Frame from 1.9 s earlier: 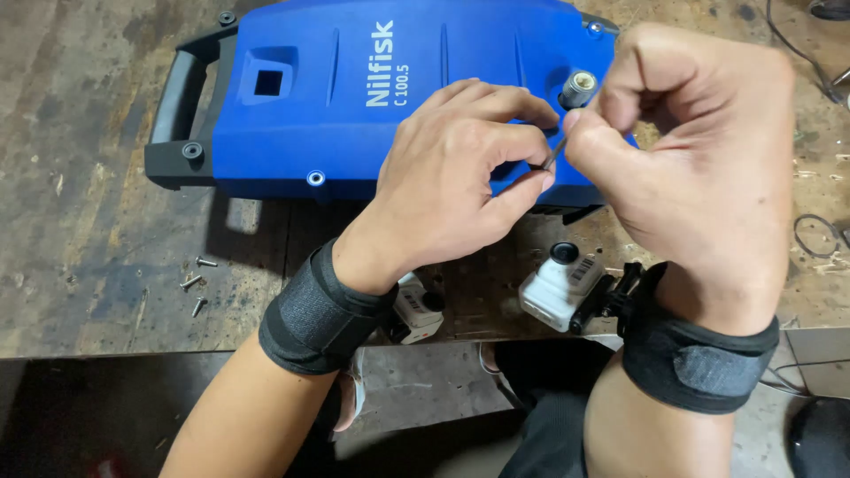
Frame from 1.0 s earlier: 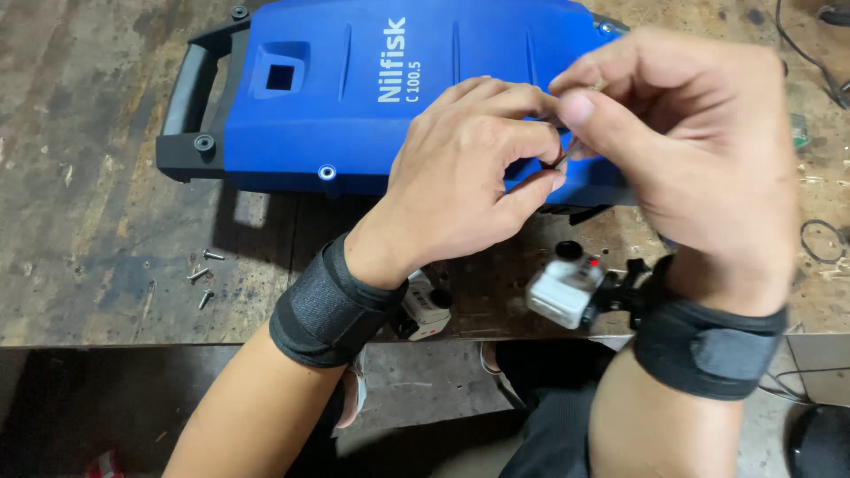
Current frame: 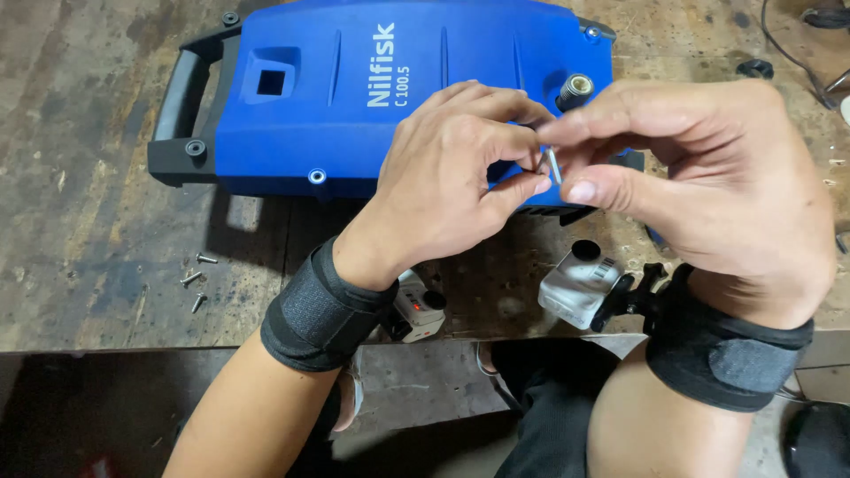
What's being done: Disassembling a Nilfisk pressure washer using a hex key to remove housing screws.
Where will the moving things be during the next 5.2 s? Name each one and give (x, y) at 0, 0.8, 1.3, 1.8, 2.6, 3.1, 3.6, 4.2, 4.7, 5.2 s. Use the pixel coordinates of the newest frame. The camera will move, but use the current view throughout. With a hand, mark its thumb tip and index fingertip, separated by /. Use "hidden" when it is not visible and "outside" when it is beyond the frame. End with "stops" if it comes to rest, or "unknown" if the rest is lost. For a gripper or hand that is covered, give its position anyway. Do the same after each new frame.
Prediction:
metal hex key: (552, 162) (558, 181) (564, 172) (556, 170) (541, 163) hidden hidden hidden (524, 150) (551, 155)
small silver screw: (538, 170) (528, 191) (523, 203) (523, 203) hidden hidden hidden hidden hidden hidden
left hand: (538, 181)/(529, 175) (562, 216)/(521, 192) (538, 189)/(536, 181) (539, 202)/(534, 180) (531, 197)/(559, 143) (473, 172)/(486, 125) (531, 195)/(522, 171) (521, 193)/(522, 143) (517, 196)/(525, 161) (530, 196)/(524, 173)
right hand: (566, 192)/(559, 130) (564, 134)/(553, 145) (589, 152)/(575, 146) (588, 169)/(568, 150) (599, 190)/(556, 151) (527, 163)/(531, 136) (569, 171)/(588, 160) (514, 164)/(512, 153) (533, 165)/(553, 153) (566, 167)/(526, 122)

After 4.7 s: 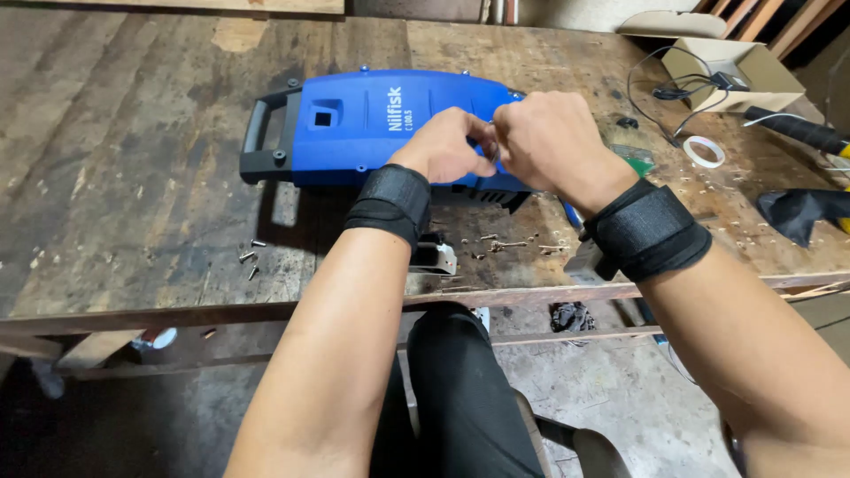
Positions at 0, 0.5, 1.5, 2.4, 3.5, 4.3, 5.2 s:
metal hex key: (491, 139) (505, 137) (502, 133) (498, 125) (501, 124) (501, 117) (499, 126)
small silver screw: hidden (498, 159) (495, 152) (494, 147) (495, 143) hidden (491, 142)
left hand: (489, 176)/(492, 158) (497, 177)/(493, 165) (497, 167)/(490, 157) (493, 164)/(489, 150) stops
right hand: (497, 147)/(506, 142) (513, 143)/(491, 121) (508, 138)/(505, 120) (499, 120)/(503, 108) (512, 138)/(501, 120) (509, 128)/(496, 101) (517, 143)/(492, 115)

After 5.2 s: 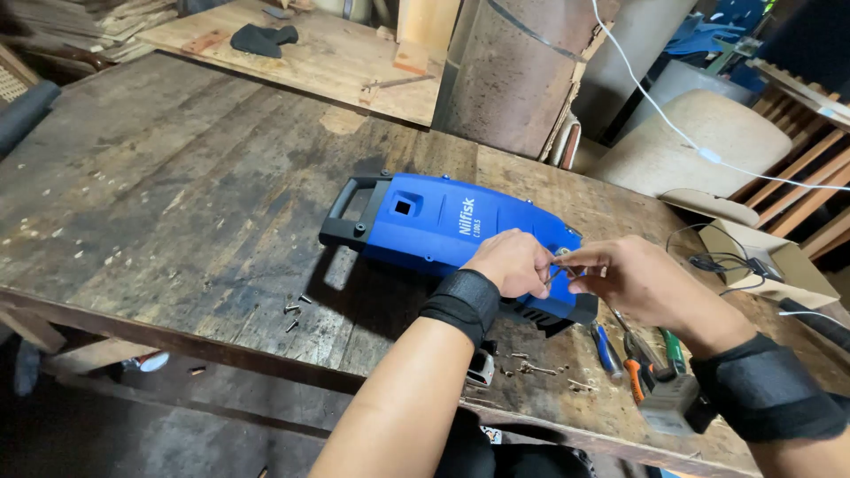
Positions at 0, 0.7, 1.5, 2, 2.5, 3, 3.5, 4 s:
left hand: (540, 296)/(538, 285) (546, 294)/(533, 285) (542, 296)/(537, 287) (542, 296)/(538, 289) (539, 292)/(538, 283) (542, 295)/(545, 282) (395, 280)/(389, 276) (315, 317)/(312, 310)
right hand: (572, 291)/(552, 262) (552, 262)/(554, 270) (556, 271)/(559, 251) (561, 277)/(564, 258) (558, 272)/(565, 274) (560, 264)/(570, 279) unknown

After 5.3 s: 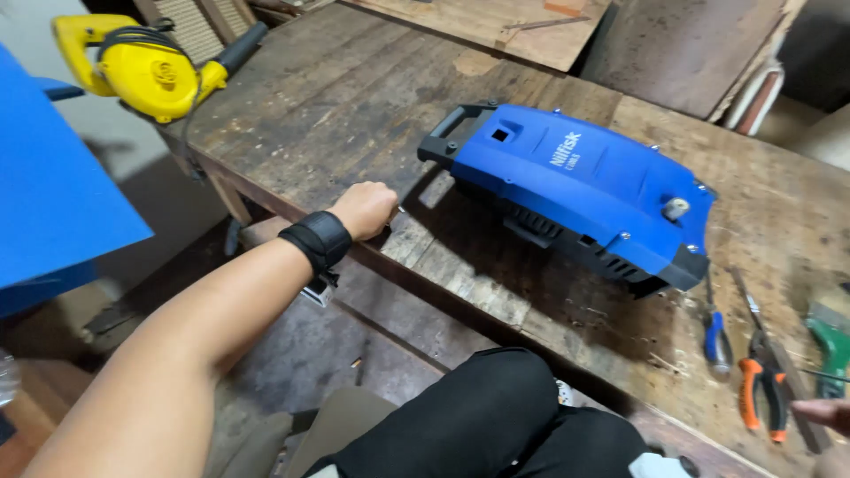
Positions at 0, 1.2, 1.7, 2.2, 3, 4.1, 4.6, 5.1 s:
blue Nilfisk pressure washer: (568, 182) (568, 182) (568, 182) (568, 182) (553, 184) (548, 197) (564, 185) (566, 190)
metal hex key: (826, 376) hidden hidden (837, 398) (829, 382) (632, 238) (582, 215) (590, 213)
small silver screw: hidden hidden hidden (491, 184) hidden (547, 233) (563, 232) (568, 230)
left hand: (386, 211)/(385, 212) (475, 168)/(480, 174) (486, 173)/(477, 179) (485, 187)/(490, 176) (490, 211)/(512, 188) (541, 243)/(547, 236) (549, 240)/(549, 232) (562, 238)/(553, 233)

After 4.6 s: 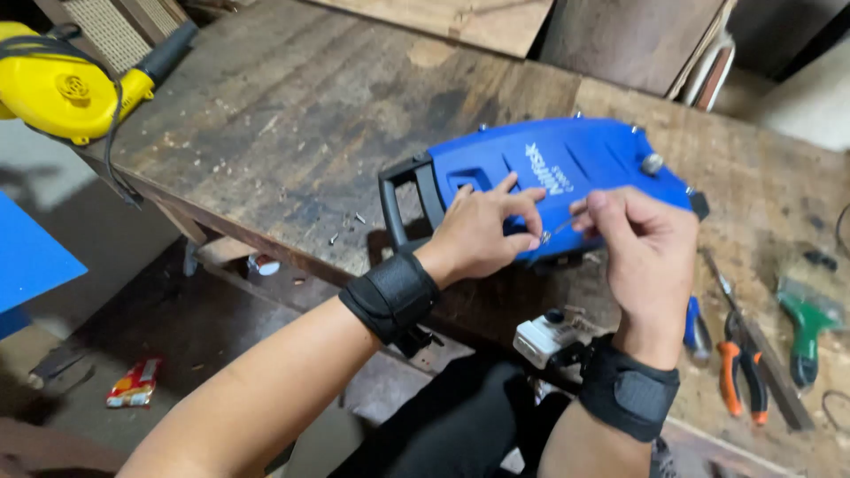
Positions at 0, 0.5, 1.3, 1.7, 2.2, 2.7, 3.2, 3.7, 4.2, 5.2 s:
metal hex key: (567, 222) (576, 220) (567, 224) (570, 210) (576, 211) (580, 204) (590, 212) (579, 209) (574, 216) (579, 205)
small silver screw: (545, 236) (550, 233) (554, 234) (555, 235) (555, 236) (554, 237) (554, 240) (554, 243) (558, 239) (564, 232)
left hand: (531, 245)/(530, 236) (544, 242)/(534, 237) (549, 244)/(543, 234) (551, 246)/(548, 234) (546, 248)/(546, 235) (546, 248)/(544, 238) (574, 232)/(572, 216) (577, 210)/(580, 202) (559, 243)/(560, 229) (561, 247)/(563, 237)
right hand: (595, 196)/(581, 217) (600, 201)/(589, 211) (583, 206)/(573, 221) (569, 216)/(575, 200) (570, 217)/(571, 214) (564, 219)/(572, 219) (563, 224)/(581, 231) (583, 221)/(592, 213) (607, 215)/(586, 208) (580, 183)/(578, 177)

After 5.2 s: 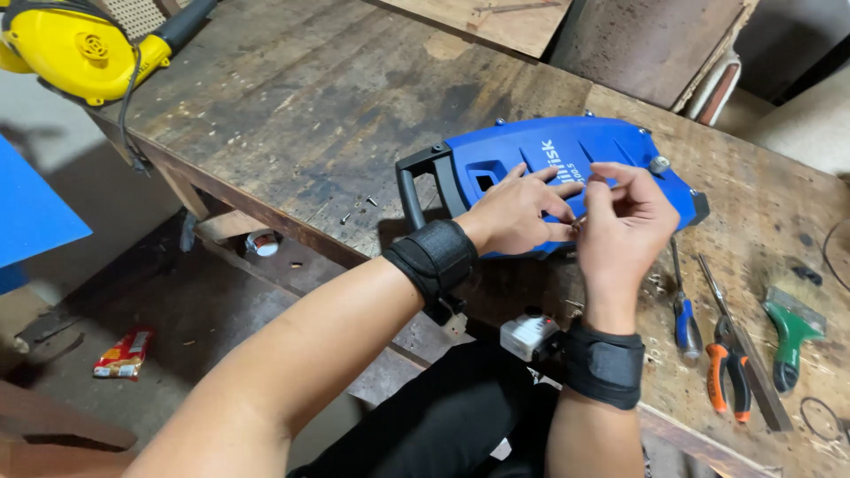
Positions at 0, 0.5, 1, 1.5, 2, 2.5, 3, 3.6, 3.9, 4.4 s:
right hand: (595, 178)/(593, 171) (617, 199)/(614, 198) (602, 193)/(613, 219) (600, 204)/(594, 194) (586, 203)/(589, 196) (592, 186)/(595, 176) (592, 197)/(595, 184) (604, 197)/(589, 185) (598, 200)/(595, 191) (592, 182)/(602, 185)

